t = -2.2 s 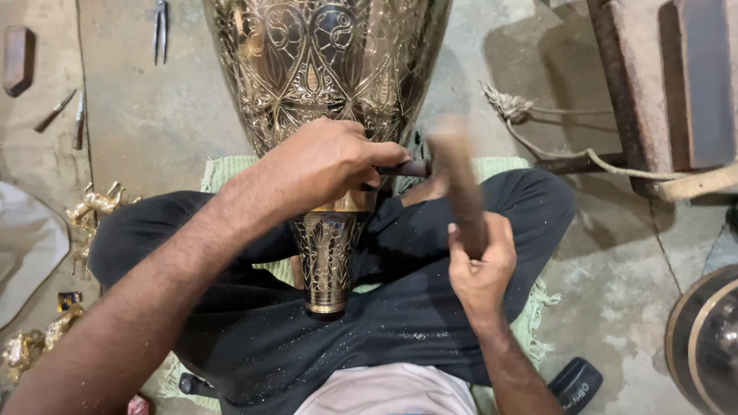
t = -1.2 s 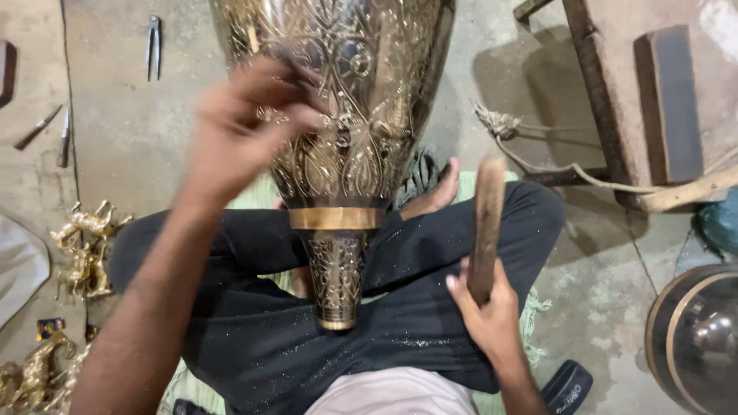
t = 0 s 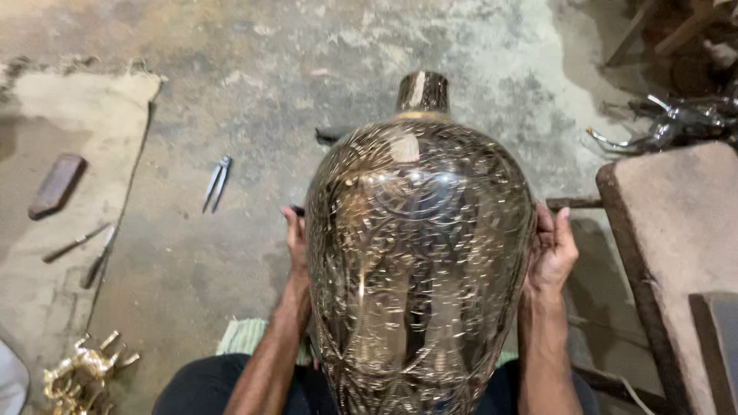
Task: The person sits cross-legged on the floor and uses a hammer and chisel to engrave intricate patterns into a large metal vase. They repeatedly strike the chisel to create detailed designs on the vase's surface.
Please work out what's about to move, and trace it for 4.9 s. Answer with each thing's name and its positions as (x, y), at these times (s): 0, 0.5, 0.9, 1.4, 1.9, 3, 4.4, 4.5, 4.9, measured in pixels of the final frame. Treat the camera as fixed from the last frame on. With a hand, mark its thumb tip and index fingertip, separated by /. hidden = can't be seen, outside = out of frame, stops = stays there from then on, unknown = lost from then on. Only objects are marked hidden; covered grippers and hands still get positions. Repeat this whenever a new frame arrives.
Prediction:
large engraved brass vase: (417, 288) (423, 300) (421, 310) (411, 290) (407, 296) (436, 282) stops
small metal chisel: (299, 211) (298, 195) (278, 209) (285, 246) (291, 242) (303, 295) (512, 400) stops
left hand: (283, 204)/(324, 197) (312, 199)/(308, 183) (286, 210)/(288, 189) (276, 228)/(297, 229) (268, 236)/(307, 242) (307, 308)/(305, 282) (501, 408)/(520, 385) (509, 414)/(525, 389) (499, 414)/(520, 388)
right hand: (569, 214)/(530, 203) (485, 239)/(456, 244) (485, 240)/(461, 244) (548, 251)/(512, 245) (535, 254)/(489, 237) outside outside outside outside

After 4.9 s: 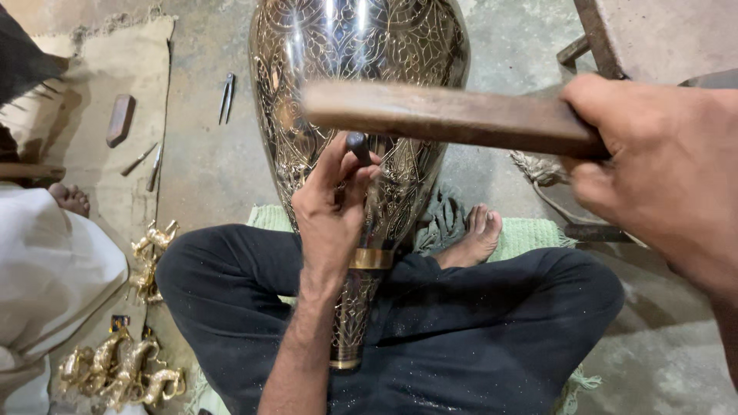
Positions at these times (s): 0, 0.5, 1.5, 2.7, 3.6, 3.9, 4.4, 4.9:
small metal chisel: (361, 152) (365, 151) (367, 160) (362, 164) (350, 168) (354, 165) (364, 162) (368, 165)
wooden mallet stick: (467, 119) (475, 129) (469, 139) (467, 104) (439, 110) (437, 110) (460, 147) (418, 109)
left hand: (362, 171)/(348, 126) (374, 171)/(356, 133) (371, 171)/(363, 138) (367, 177)/(357, 144) (360, 178)/(345, 149) (360, 179)/(344, 143) (368, 180)/(353, 141) (379, 180)/(368, 152)
right hand: (565, 150)/(568, 120) (560, 153)/(571, 131) (565, 157)/(569, 136) (541, 189)/(545, 125) (536, 190)/(530, 133) (533, 191)/(533, 141) (551, 173)/(554, 154) (544, 171)/(548, 158)

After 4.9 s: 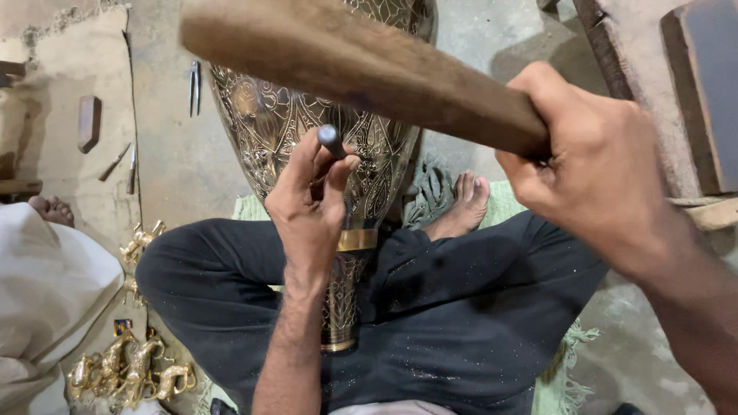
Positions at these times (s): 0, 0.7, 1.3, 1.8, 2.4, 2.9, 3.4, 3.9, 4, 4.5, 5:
small metal chisel: (334, 144) (341, 147) (359, 151) (359, 153) (360, 154) (362, 158) (370, 159) (371, 163) (369, 166) (376, 168) (382, 166)
wooden mallet stick: (375, 75) (421, 121) (425, 126) (475, 87) (426, 108) (430, 113) (423, 131) (481, 100) (418, 148) (457, 117) (447, 133)
left hand: (349, 159)/(331, 130) (344, 164)/(336, 129) (362, 166)/(348, 128) (365, 168)/(351, 131) (365, 170)/(352, 136) (363, 174)/(353, 140) (369, 178)/(364, 145) (366, 181)/(364, 147) (365, 184)/(365, 150) (374, 185)/(374, 148) (377, 186)/(381, 150)
right hand: (519, 129)/(521, 114) (521, 133)/(520, 103) (514, 149)/(516, 121) (507, 151)/(520, 132) (497, 158)/(510, 137) (504, 169)/(506, 144) (501, 170)/(504, 146) (495, 177)/(500, 146) (494, 177)/(495, 148) (496, 177)/(504, 159) (492, 191)/(504, 170)

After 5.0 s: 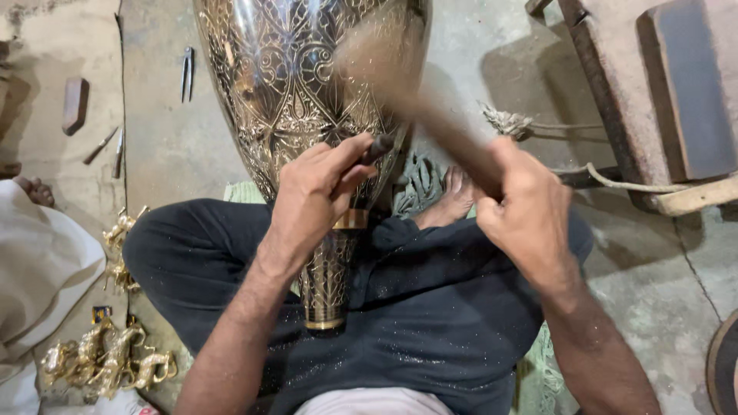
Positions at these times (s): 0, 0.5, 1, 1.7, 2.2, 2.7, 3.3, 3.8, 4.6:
small metal chisel: (372, 151) (376, 153) (379, 157) (388, 162) (390, 170) (392, 174) (395, 181) (401, 190) (310, 93)
wooden mallet stick: (436, 121) (427, 136) (490, 131) (486, 173) (449, 179) (507, 179) (480, 189) (535, 201) (629, 221)
left hand: (368, 171)/(372, 135) (372, 168)/(379, 135) (372, 174)/(379, 143) (378, 178)/(385, 151) (375, 180)/(384, 161) (380, 186)/(390, 163) (382, 193)/(396, 168) (387, 204)/(400, 179) (317, 122)/(317, 76)
right hand: (478, 179)/(490, 158) (480, 188)/(487, 162) (475, 194)/(485, 176) (480, 215)/(489, 201) (472, 224)/(491, 210) (463, 236)/(478, 227) (462, 247)/(476, 240) (456, 257)/(469, 250) (519, 267)/(543, 262)

